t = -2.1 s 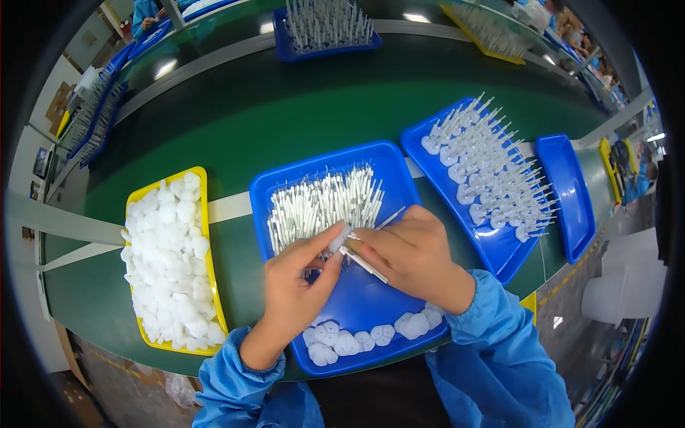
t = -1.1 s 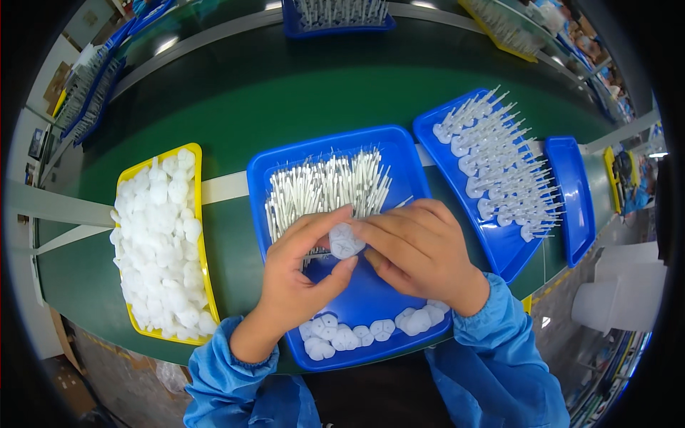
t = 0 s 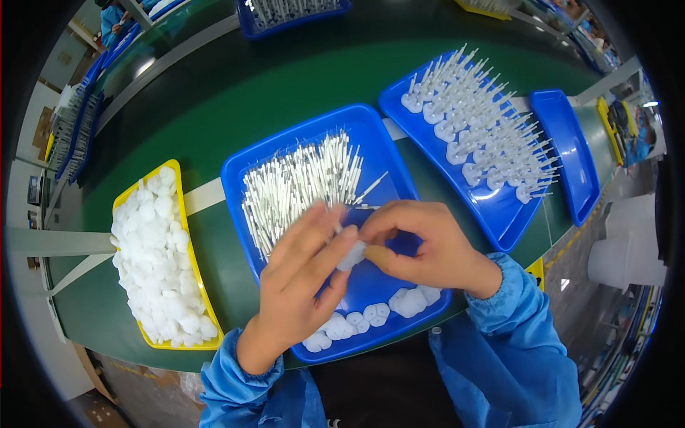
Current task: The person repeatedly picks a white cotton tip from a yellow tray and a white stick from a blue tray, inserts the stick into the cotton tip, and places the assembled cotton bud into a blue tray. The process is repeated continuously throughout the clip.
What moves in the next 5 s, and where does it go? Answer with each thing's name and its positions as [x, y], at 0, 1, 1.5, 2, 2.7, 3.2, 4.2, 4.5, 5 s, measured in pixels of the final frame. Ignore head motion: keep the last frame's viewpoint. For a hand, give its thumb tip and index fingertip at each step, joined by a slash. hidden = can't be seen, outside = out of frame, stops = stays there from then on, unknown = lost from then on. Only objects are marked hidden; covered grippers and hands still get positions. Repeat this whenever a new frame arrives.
white plastic base with sticks: [351, 255] [362, 265] [477, 199] [485, 192] stops
white plastic base: [413, 302] [413, 302] [413, 302] [373, 269] [304, 209] [299, 202] [310, 209] [311, 211] [313, 216]
thin white stick: [367, 207] [367, 207] [367, 207] [358, 204] [350, 198] [352, 211] [332, 203] [330, 203] hidden
left hand: [339, 264]/[346, 219] [350, 268]/[355, 256] [345, 276]/[355, 256] [408, 306]/[416, 275] [299, 215]/[302, 194] [308, 219]/[294, 179] [315, 222]/[308, 190] [317, 226]/[309, 193] [331, 231]/[312, 195]
right hand: [371, 252]/[365, 237] [386, 271]/[379, 262] [485, 209]/[488, 206] [395, 224]/[399, 219] [345, 218]/[332, 197] [341, 220]/[330, 203] [335, 211]/[340, 206] [331, 214]/[331, 207] [355, 216]/[341, 192]

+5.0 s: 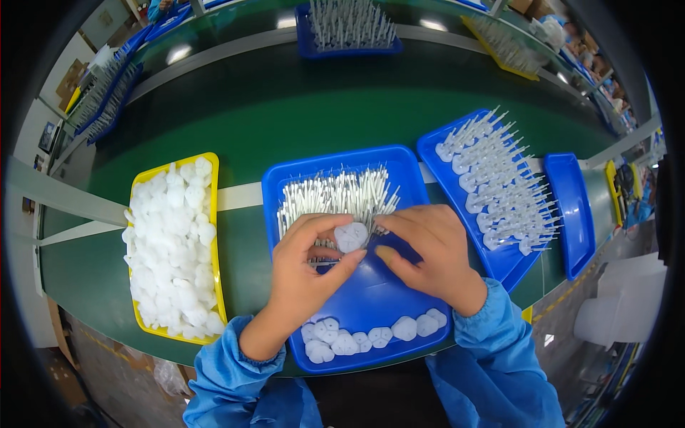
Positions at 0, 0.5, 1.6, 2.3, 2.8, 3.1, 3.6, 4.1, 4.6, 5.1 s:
white plastic base: [351, 236] [353, 237] [324, 228] [340, 227] [340, 226] [346, 228] [345, 232] [347, 229] [354, 238] [362, 247]
thin white stick: hidden hidden [338, 265] [342, 259] [352, 260] [363, 260] [365, 260] [368, 260] hidden hidden
thin white stick: hidden hidden [397, 245] [381, 247] [358, 234] [363, 234] [359, 230] [360, 228] hidden hidden
left hand: [359, 253]/[350, 218] [361, 257]/[354, 218] [325, 232]/[327, 205] [332, 232]/[333, 204] [340, 239]/[346, 213] [344, 242]/[348, 213] [341, 248]/[343, 220] [347, 248]/[345, 215] [360, 256]/[350, 221] [364, 266]/[369, 227]
right hand: [384, 243]/[379, 220] [382, 259]/[367, 235] [402, 248]/[397, 241] [371, 252]/[367, 235] [366, 249]/[363, 237] [363, 245]/[365, 239] [365, 238]/[373, 243] [365, 239]/[368, 234] [382, 255]/[368, 234] [395, 265]/[381, 253]

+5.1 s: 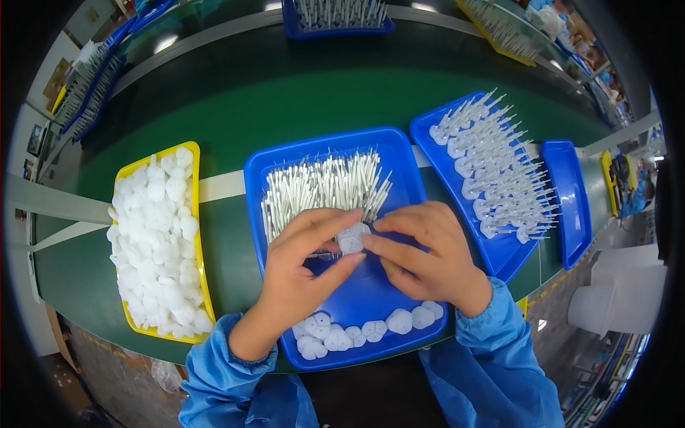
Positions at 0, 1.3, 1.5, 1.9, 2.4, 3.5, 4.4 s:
white plastic base: [352, 238] [331, 218] [332, 218] [336, 223] [344, 229] [346, 234] [349, 244]
thin white stick: hidden [334, 257] [336, 256] [350, 254] [361, 260] hidden [353, 279]
thin white stick: hidden [350, 256] [350, 254] [354, 250] [367, 259] hidden [365, 276]
thin white stick: hidden [374, 239] [366, 238] [355, 227] [359, 226] hidden hidden
left hand: [355, 257]/[359, 216] [324, 238]/[331, 195] [321, 236]/[329, 196] [324, 239]/[340, 209] [332, 246]/[346, 212] [348, 256]/[349, 206] [353, 255]/[362, 227]
right hand: [388, 255]/[373, 244] [363, 244]/[362, 227] [362, 246]/[360, 231] [363, 242]/[360, 226] [362, 237]/[371, 231] [381, 245]/[361, 228] [382, 262]/[367, 240]

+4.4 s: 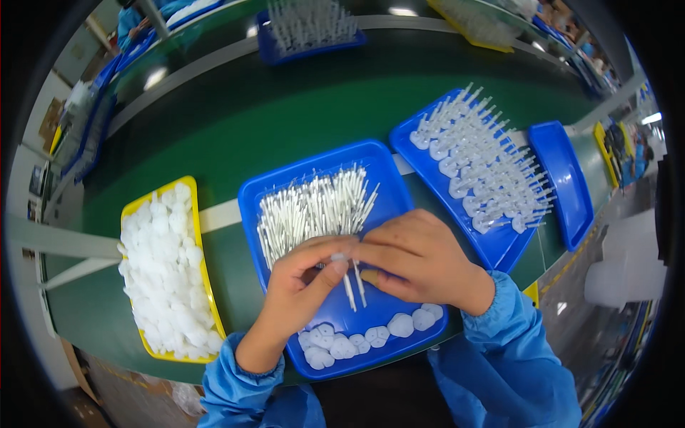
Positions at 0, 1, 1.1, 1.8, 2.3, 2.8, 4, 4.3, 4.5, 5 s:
white plastic base: [340, 258] [353, 285] [389, 283] [507, 228] stops
white plastic base: [424, 319] [424, 319] [424, 319] [424, 319] [409, 299] [313, 249] [314, 235] [311, 235] [317, 236] [328, 243]
left hand: [346, 268]/[353, 241] [342, 293]/[347, 274] [333, 297]/[339, 278] [405, 323]/[428, 291] [392, 301]/[403, 283] [306, 248]/[305, 229] [322, 243]/[310, 210] [321, 244]/[314, 212] [323, 245]/[322, 216] [327, 251]/[330, 220]
right hand: [375, 271]/[356, 252] [371, 290]/[373, 284] [403, 291]/[405, 287] [506, 251]/[509, 243] [380, 228]/[373, 220] [370, 219]/[367, 214] [357, 248]/[348, 236] [355, 251]/[348, 237] [350, 252]/[347, 238] [347, 249]/[354, 245]

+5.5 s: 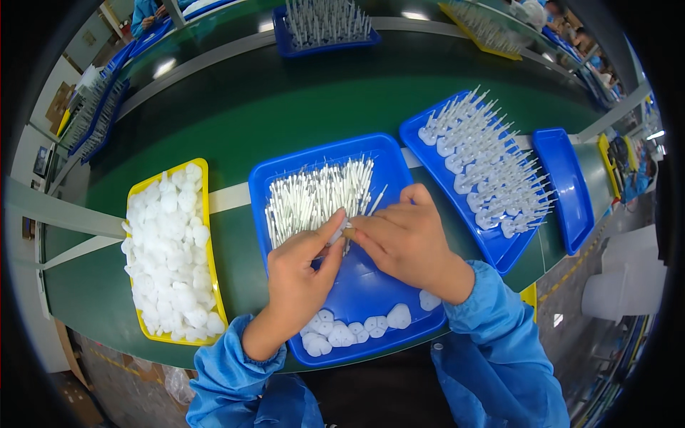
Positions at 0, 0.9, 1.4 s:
white plastic base: [338, 231] [353, 237] [329, 231]
thin white stick: [350, 226] [342, 255] [338, 271]
left hand: [341, 244]/[341, 209] [355, 253]/[353, 213] [334, 236]/[337, 209]
right hand: [356, 232]/[359, 228] [379, 251]/[363, 230] [387, 220]/[380, 214]

